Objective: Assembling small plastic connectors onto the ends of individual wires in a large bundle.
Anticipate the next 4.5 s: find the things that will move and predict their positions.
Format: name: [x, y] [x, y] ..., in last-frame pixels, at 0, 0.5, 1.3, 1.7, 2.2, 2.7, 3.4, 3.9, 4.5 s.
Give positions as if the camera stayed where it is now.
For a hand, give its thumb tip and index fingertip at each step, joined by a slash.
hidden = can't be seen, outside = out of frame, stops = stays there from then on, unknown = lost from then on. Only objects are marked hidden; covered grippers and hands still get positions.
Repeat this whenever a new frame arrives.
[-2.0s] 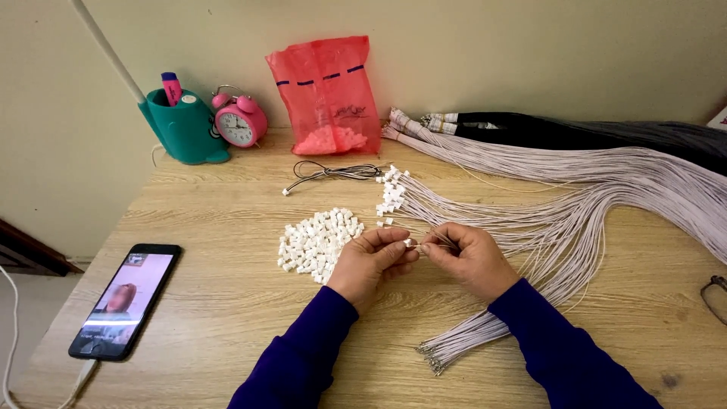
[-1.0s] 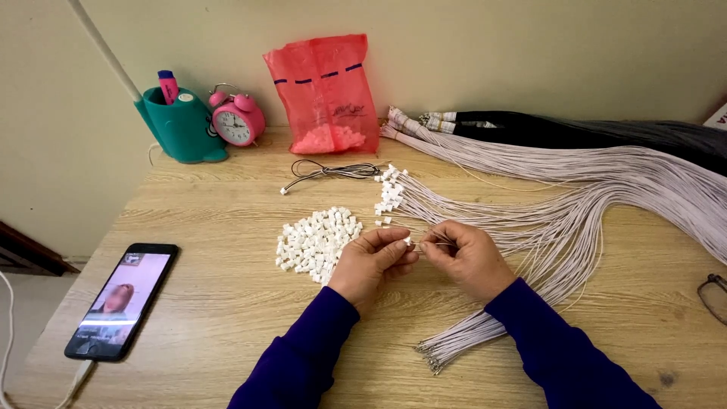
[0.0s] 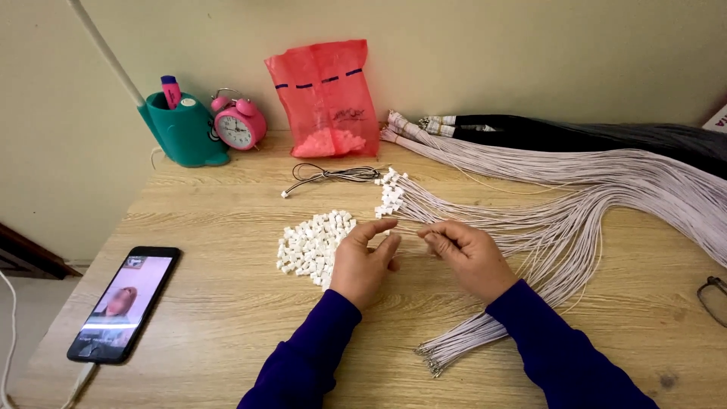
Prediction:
few thin white wires: [423, 234] [420, 237] [432, 234] [431, 235] [430, 244] [432, 246] stops
left hand: [395, 235]/[397, 221] [407, 238]/[406, 233] [360, 222]/[354, 224] [404, 239]/[401, 228] [399, 245]/[399, 233] [401, 249]/[402, 236] [404, 249]/[404, 237] stops
right hand: [430, 235]/[420, 237] [424, 241]/[418, 245] [426, 242]/[421, 241] [425, 240]/[422, 239] [421, 247]/[418, 245] [420, 251]/[421, 250] [423, 251]/[423, 254] [423, 254]/[425, 257] [417, 256]/[419, 256]

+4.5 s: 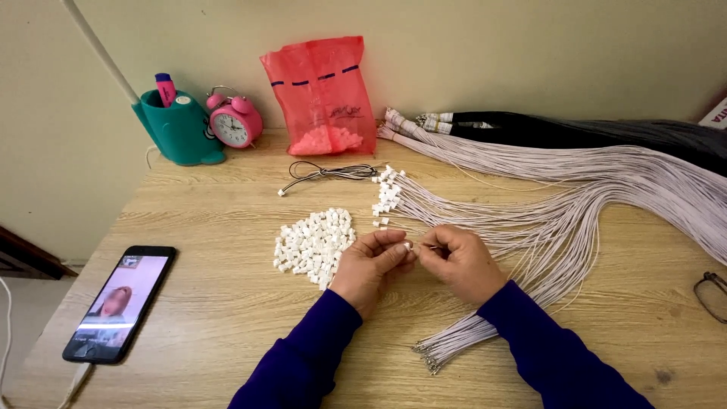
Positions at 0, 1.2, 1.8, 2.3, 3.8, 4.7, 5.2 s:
few thin white wires: [432, 247] [419, 239] [419, 240] [427, 239] stops
left hand: [404, 249]/[403, 237] [402, 239]/[405, 235] [402, 241]/[403, 241] [355, 267]/[353, 257] [400, 243]/[404, 233] [396, 235]/[410, 242] [397, 238]/[411, 246]
right hand: [415, 254]/[417, 254] [416, 245]/[407, 241] [421, 246]/[417, 241] [420, 246]/[418, 243] [423, 241]/[418, 242] [425, 245]/[419, 250] [423, 250]/[423, 255]

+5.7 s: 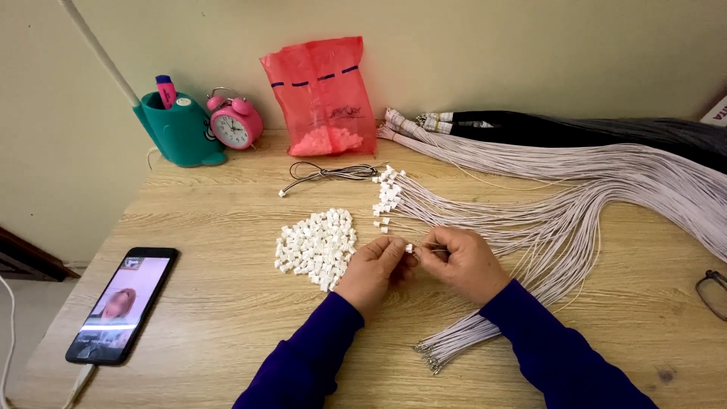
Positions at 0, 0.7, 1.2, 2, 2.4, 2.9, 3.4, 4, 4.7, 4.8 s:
small white plastic connector: [409, 248] [386, 261] [386, 261] [386, 261] [386, 261] hidden hidden hidden hidden hidden
few thin white wires: [432, 248] [429, 224] [427, 229] [422, 237] [415, 245] [422, 244] [423, 246] [424, 248] [429, 251] [429, 251]
left hand: [403, 240]/[411, 250] [368, 224]/[365, 207] [345, 285]/[351, 268] [362, 263]/[358, 257] [382, 248]/[382, 239] [393, 242]/[398, 231] [399, 246]/[403, 235] stops
right hand: [416, 253]/[423, 257] [431, 227]/[422, 224] [427, 234]/[423, 233] [420, 241]/[415, 243] [413, 244]/[406, 242] [419, 246]/[413, 244] [416, 248]/[415, 252] [419, 253]/[418, 256] [414, 256]/[420, 258] [413, 254]/[420, 256]

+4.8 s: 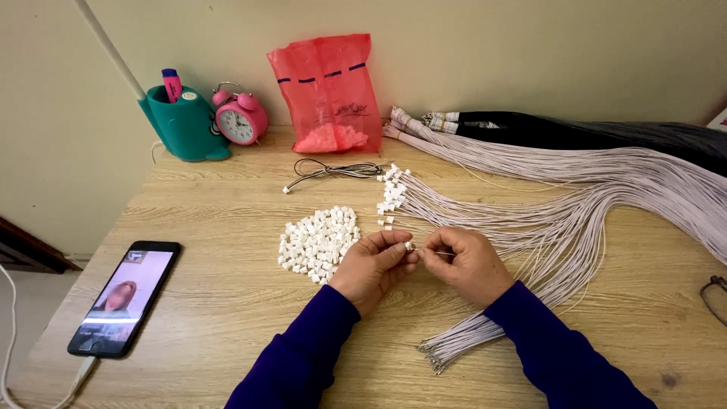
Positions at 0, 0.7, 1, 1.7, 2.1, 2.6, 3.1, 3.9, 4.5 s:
small bunch of white wires: hidden hidden hidden hidden hidden [451, 296] [430, 264] [473, 208] [421, 226]
large bundle of white wires: [476, 328] [476, 328] [476, 328] [462, 338] [463, 339] [475, 339] [475, 339] [507, 317] [490, 344]
left hand: [405, 247]/[409, 238] [408, 248]/[411, 239] [410, 248]/[415, 240] [396, 201]/[402, 199] [403, 213]/[415, 206] [427, 313]/[423, 277] [385, 224]/[386, 191] [470, 340]/[466, 333] [433, 300]/[429, 305]
right hand: [418, 254]/[425, 256] [424, 253]/[422, 256] [424, 248]/[423, 253] [449, 352]/[453, 328] [455, 335]/[455, 327] [466, 303]/[466, 306] [441, 272]/[455, 284] [477, 208]/[466, 207] [421, 230]/[430, 248]

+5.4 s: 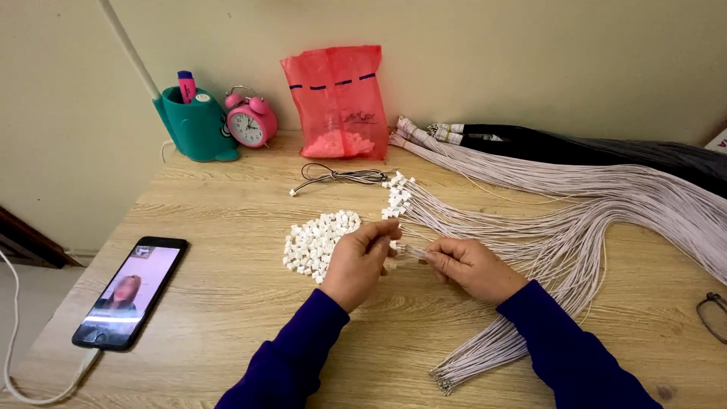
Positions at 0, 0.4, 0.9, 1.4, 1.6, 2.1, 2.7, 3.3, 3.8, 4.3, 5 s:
small bunch of white wires: [420, 253] [424, 252] [424, 254] [423, 247] [423, 250] [426, 248] [427, 247] [434, 244] stops
left hand: [388, 240]/[399, 225] [408, 249]/[411, 240] [417, 254]/[414, 251] [407, 237]/[403, 224] [400, 238]/[406, 216] [409, 254]/[404, 231] [376, 236]/[377, 218] [368, 272]/[364, 265] [407, 258]/[412, 244] [414, 258]/[415, 252] [408, 261]/[410, 253]

